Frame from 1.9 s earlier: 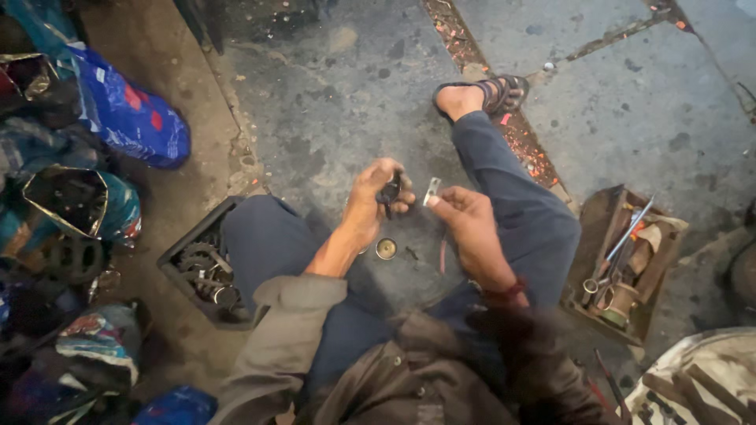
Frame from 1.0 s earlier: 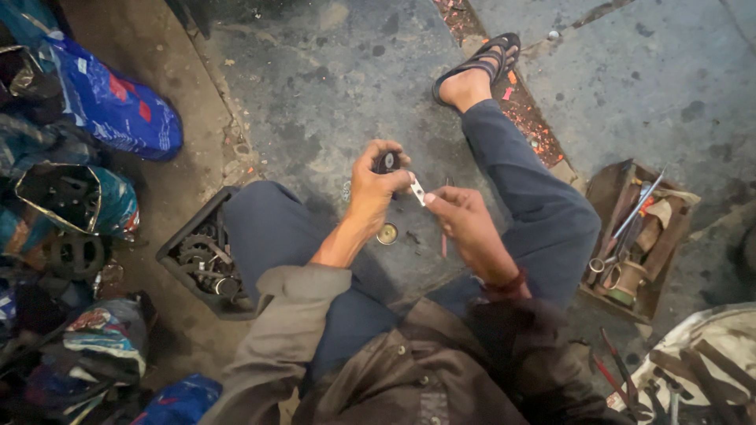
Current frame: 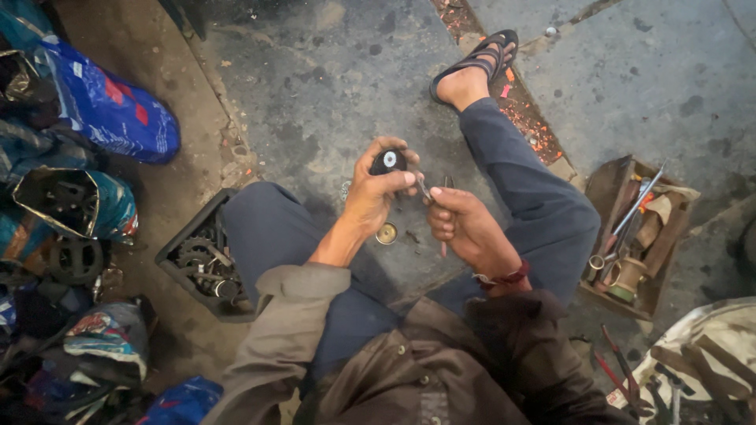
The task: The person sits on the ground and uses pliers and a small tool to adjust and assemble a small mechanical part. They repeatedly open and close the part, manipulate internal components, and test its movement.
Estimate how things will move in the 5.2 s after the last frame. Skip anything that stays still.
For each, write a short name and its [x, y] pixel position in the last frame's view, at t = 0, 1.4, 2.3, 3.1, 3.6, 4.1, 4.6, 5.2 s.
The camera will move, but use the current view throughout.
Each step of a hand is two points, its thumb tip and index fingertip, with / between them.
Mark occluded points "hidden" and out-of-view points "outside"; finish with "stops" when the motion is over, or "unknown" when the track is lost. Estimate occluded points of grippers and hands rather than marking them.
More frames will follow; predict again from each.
round black bell base with white gear: [389, 163] [393, 167] [396, 168] [391, 176] [398, 185] [398, 190] [406, 199] [412, 206]
silver metal strip with holes: [423, 190] [426, 189] [427, 191] [438, 191] [443, 194] [444, 196] [445, 201] [451, 207]
left hand: [409, 177]/[404, 145] [417, 183]/[410, 151] [420, 183]/[413, 155] [415, 192]/[405, 159] [425, 199]/[420, 171] [430, 200]/[420, 176] [440, 209]/[432, 186] [447, 230]/[442, 192]
right hand: [436, 191]/[431, 202] [427, 201]/[423, 205] [428, 205]/[426, 206] [446, 202]/[454, 188] [456, 198]/[461, 184] [461, 193]/[450, 189] [454, 197]/[442, 209] [451, 213]/[444, 222]

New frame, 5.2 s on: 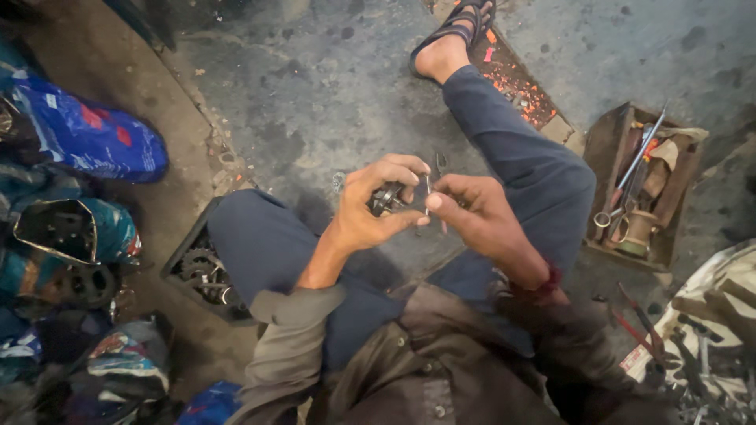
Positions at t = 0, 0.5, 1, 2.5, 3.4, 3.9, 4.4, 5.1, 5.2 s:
round black bell base with white gear: [386, 198] [354, 159] [321, 155] [354, 152] [377, 160] [372, 161] [380, 164] [371, 157] [369, 157]
silver metal strip with holes: [428, 194] [413, 182] hidden [409, 200] stops
small rusty bell striker arm: [405, 225] [405, 225] [405, 225] [393, 165] [386, 154] [376, 152] [382, 156] [372, 154] [373, 159]
left hand: [427, 219]/[414, 181] [377, 158]/[366, 139] [300, 132]/[311, 130] [313, 130]/[358, 127] [354, 148]/[383, 139] [340, 141]/[381, 135] [352, 145]/[397, 132] [334, 135]/[374, 134] [330, 135]/[370, 132]
right hand: [428, 200]/[423, 210] [415, 183]/[420, 190] [420, 210]/[425, 206] [405, 156]/[408, 173] [392, 160]/[391, 178] [389, 166]/[390, 145] [397, 166]/[396, 153] [390, 174]/[387, 158] [384, 183]/[382, 169]

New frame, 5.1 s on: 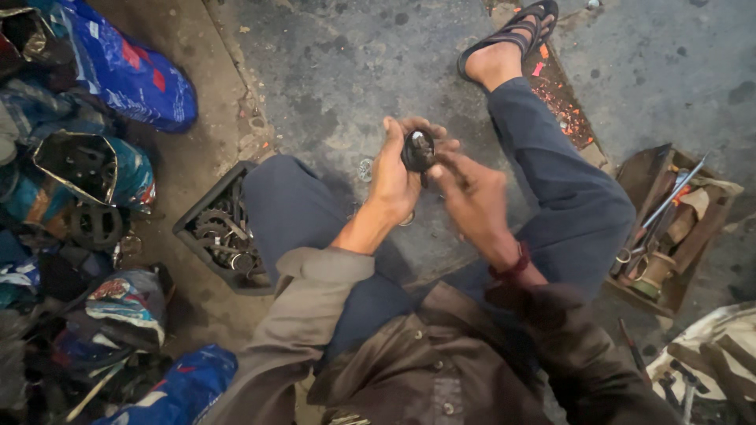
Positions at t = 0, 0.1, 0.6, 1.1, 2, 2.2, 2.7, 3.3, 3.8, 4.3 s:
round black bell base with white gear: [417, 150] [415, 149] [430, 145] [430, 150] [430, 146] [429, 147] [433, 151] stops
small rusty bell striker arm: [422, 146] [421, 152] [438, 139] [435, 144] [434, 141] [433, 141] [435, 144] stops
left hand: [385, 121]/[425, 127] [381, 121]/[421, 125] [447, 167]/[442, 111] [451, 184]/[447, 120] [457, 171]/[442, 116] [455, 173]/[441, 118] [457, 178]/[445, 121] [456, 182]/[448, 125] [455, 187]/[450, 126] [458, 178]/[447, 123]
right hand: [436, 170]/[435, 154] [429, 178]/[429, 164] [452, 170]/[453, 163] [459, 170]/[459, 164] [462, 167]/[462, 159] [459, 171]/[458, 162] [466, 170]/[465, 160] [464, 172]/[464, 165] stops

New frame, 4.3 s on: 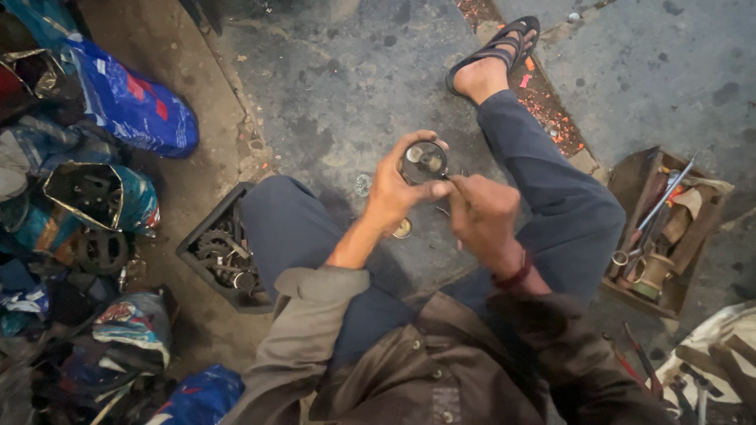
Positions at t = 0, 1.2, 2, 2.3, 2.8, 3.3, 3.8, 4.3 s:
round black bell base with white gear: [424, 164] [426, 170] [429, 168] [416, 159] [403, 154] [423, 162] [445, 180] [438, 184]
small rusty bell striker arm: [429, 159] [429, 165] [434, 163] [420, 153] [405, 146] [426, 157] [450, 178] hidden
left hand: [448, 189]/[435, 138] [446, 200]/[438, 142] [451, 193]/[440, 140] [444, 180]/[427, 131] [431, 163]/[407, 128] [448, 188]/[432, 137] [467, 209]/[451, 152] [459, 210]/[448, 158]
right hand: [451, 183]/[450, 178] [453, 189]/[455, 183] [455, 187]/[455, 182] [474, 184]/[479, 172] [479, 223]/[463, 220] [486, 224]/[478, 217] [473, 185]/[473, 173] [461, 199]/[456, 186]

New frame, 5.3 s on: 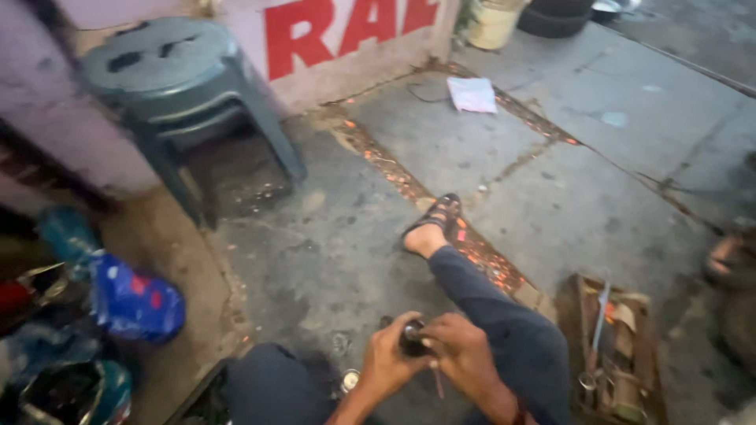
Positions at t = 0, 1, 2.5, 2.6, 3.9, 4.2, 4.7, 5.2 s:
right hand: [428, 345]/[422, 332] [427, 350]/[433, 337] [426, 349]/[435, 349] [426, 351]/[436, 347] [429, 357]/[434, 351] [434, 361]/[434, 343] [434, 350]/[434, 340] [428, 363]/[428, 341]

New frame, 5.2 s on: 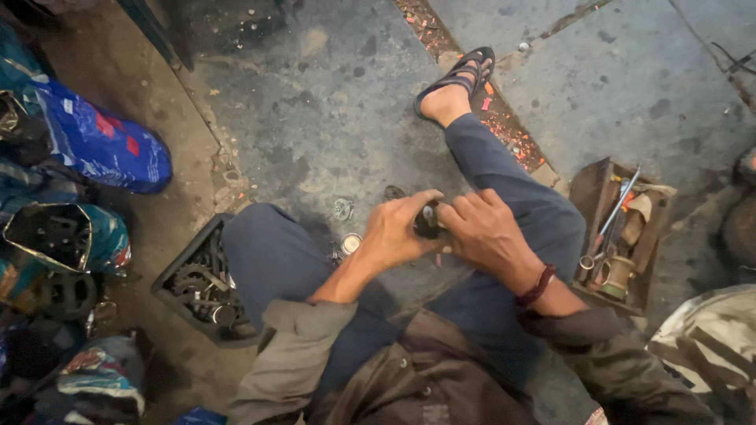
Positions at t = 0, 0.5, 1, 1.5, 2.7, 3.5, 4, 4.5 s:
round black bell base with white gear: [429, 221] [428, 219] [427, 225] [425, 222] [428, 219] [401, 195] [393, 184] [368, 177]
small rusty bell striker arm: hidden hidden hidden hidden hidden [409, 196] [394, 177] [373, 174]
pliers with red handle: [438, 259] [438, 259] [438, 259] [438, 259] [438, 259] [438, 259] [441, 217] [423, 228]
left hand: [447, 247]/[439, 193] [445, 250]/[437, 196] [446, 257]/[439, 198] [439, 244]/[432, 195] [432, 238]/[432, 195] [425, 218]/[404, 170] [391, 200]/[398, 163] [340, 156]/[389, 169]
right hand: [440, 238]/[444, 216] [450, 239]/[446, 211] [443, 250]/[443, 221] [441, 239]/[446, 225] [443, 231]/[447, 228] [430, 232]/[455, 218] [438, 245]/[460, 214] [422, 240]/[418, 237]

